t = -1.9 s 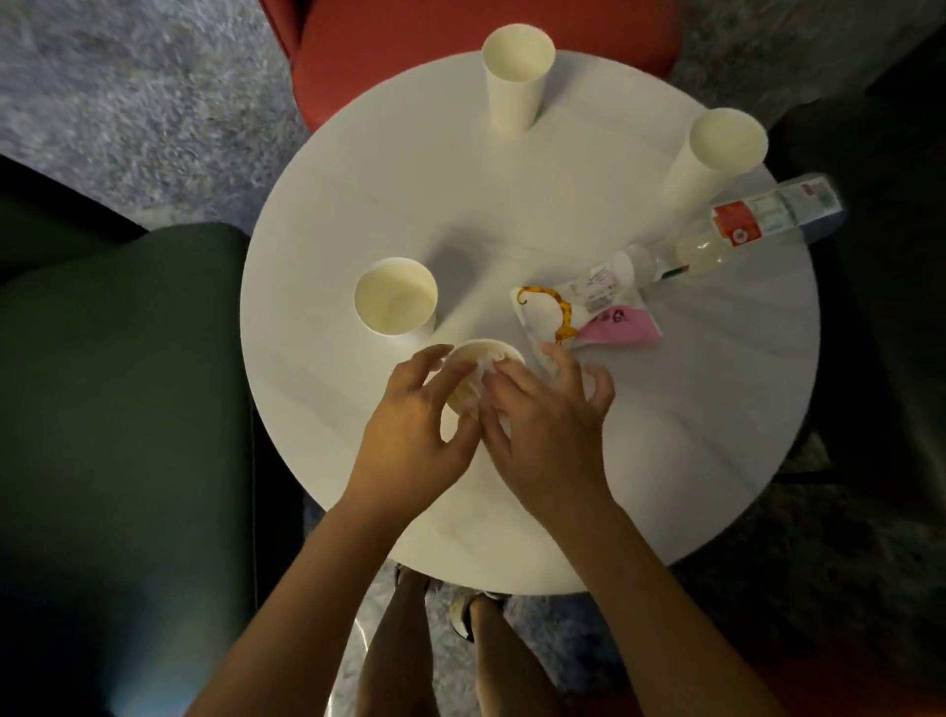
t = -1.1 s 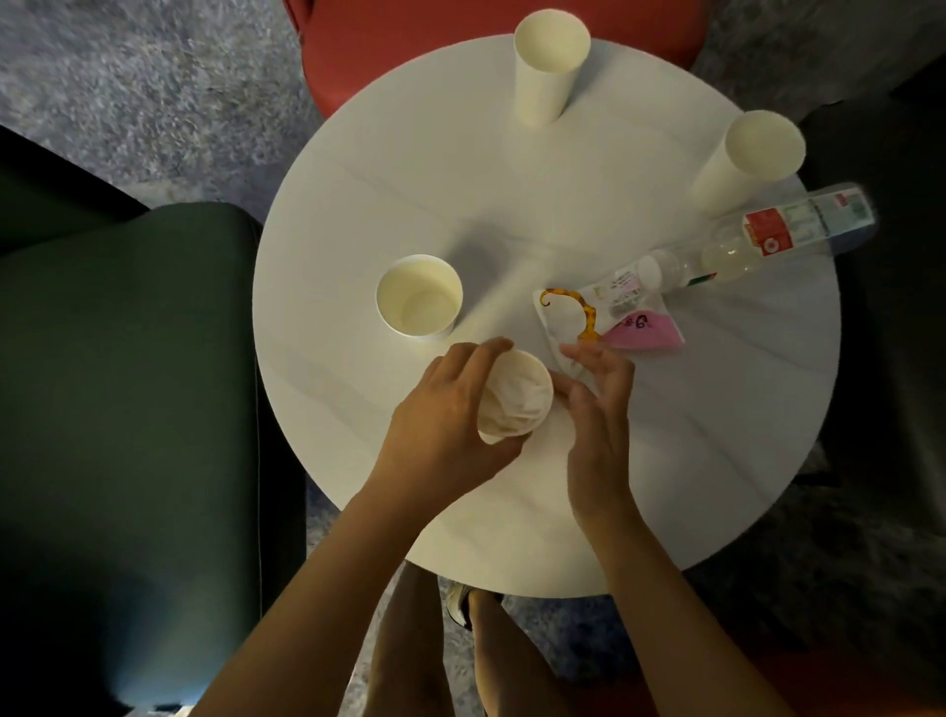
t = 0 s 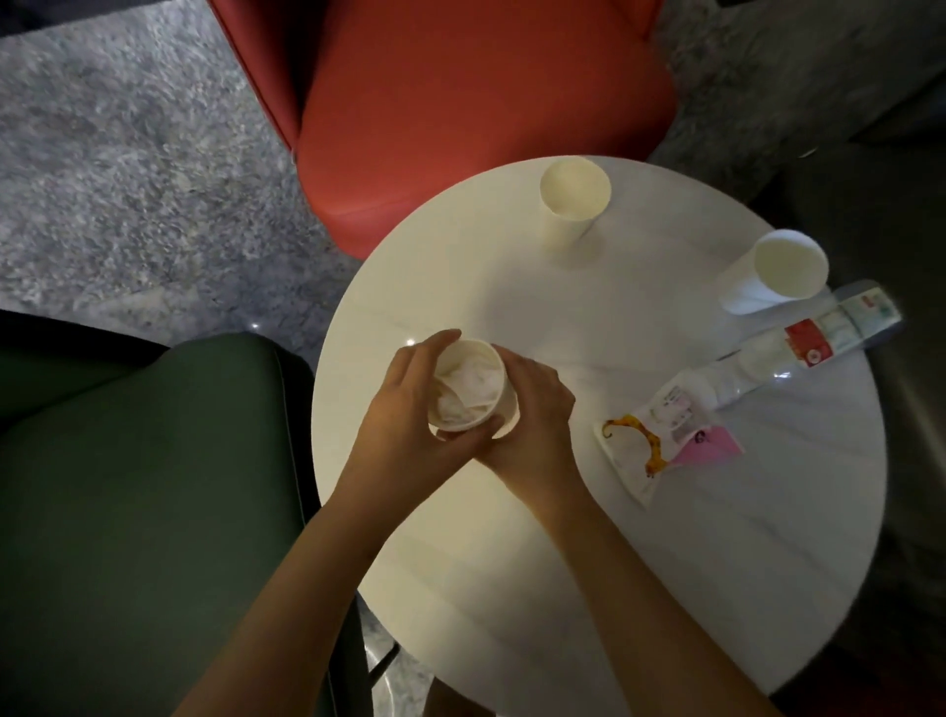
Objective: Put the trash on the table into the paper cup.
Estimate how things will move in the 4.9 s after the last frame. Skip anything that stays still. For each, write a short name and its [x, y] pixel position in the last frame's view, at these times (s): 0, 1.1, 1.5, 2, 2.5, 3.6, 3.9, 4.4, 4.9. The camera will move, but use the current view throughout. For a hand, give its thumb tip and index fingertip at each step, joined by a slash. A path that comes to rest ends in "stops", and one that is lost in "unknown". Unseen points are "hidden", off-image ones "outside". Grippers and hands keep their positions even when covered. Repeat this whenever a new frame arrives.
white paper cup with tissue: [466, 384] [531, 193] [594, 221] [641, 233] [654, 294] [586, 439] [625, 483] [670, 503] [651, 445]
white paper cup: [500, 409] [576, 199] hidden hidden hidden hidden hidden hidden hidden
white paper cup: [572, 201] [579, 254] [622, 258] [668, 267] hidden hidden hidden hidden hidden
white paper cup: [776, 272] [776, 272] [776, 272] [759, 266] [678, 330] hidden hidden [667, 561] hidden
white and pink snack wrapper: [665, 439] [665, 439] [665, 439] [665, 439] [665, 439] [664, 430] [650, 414] [671, 418] [649, 372]
left hand: [499, 422]/[461, 331] [576, 216]/[526, 147] [635, 254]/[594, 174] [699, 261]/[645, 181] [695, 330]/[659, 238] [603, 486]/[580, 406] [636, 537]/[635, 432] [675, 580]/[680, 457] [656, 511]/[666, 411]
right hand: [436, 427]/[479, 349] [525, 259]/[580, 203] [613, 286]/[705, 227] [716, 262]/[829, 236] [631, 304]/[722, 244] [655, 454]/[683, 403] [651, 432]/[652, 426] [682, 424]/[674, 420] [726, 406]/[707, 342]

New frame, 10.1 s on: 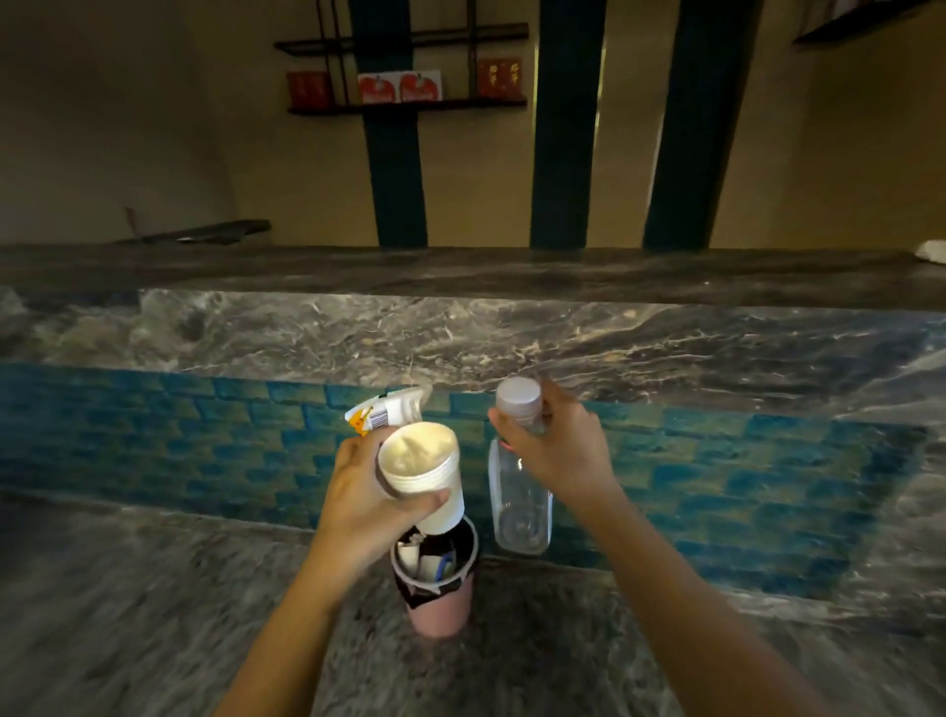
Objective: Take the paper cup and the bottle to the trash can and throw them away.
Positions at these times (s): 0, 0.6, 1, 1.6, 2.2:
white paper cup with tissue: [418, 452] [388, 398] [405, 431] [419, 523] [424, 537]
white paper cup: [436, 506] [396, 415] hidden hidden hidden
white and pink snack wrapper: [387, 409] [378, 376] [399, 414] [409, 508] [414, 521]
clear plastic bottle: [520, 473] [428, 399] [435, 436] [442, 518] [441, 518]
left hand: [446, 490]/[415, 437] [398, 413]/[389, 387] [416, 441]/[408, 421] [427, 530]/[415, 517] [434, 542]/[419, 526]
right hand: [488, 410]/[515, 398] [421, 386]/[437, 377] [437, 433]/[447, 424] [452, 525]/[458, 520] [451, 524]/[464, 514]

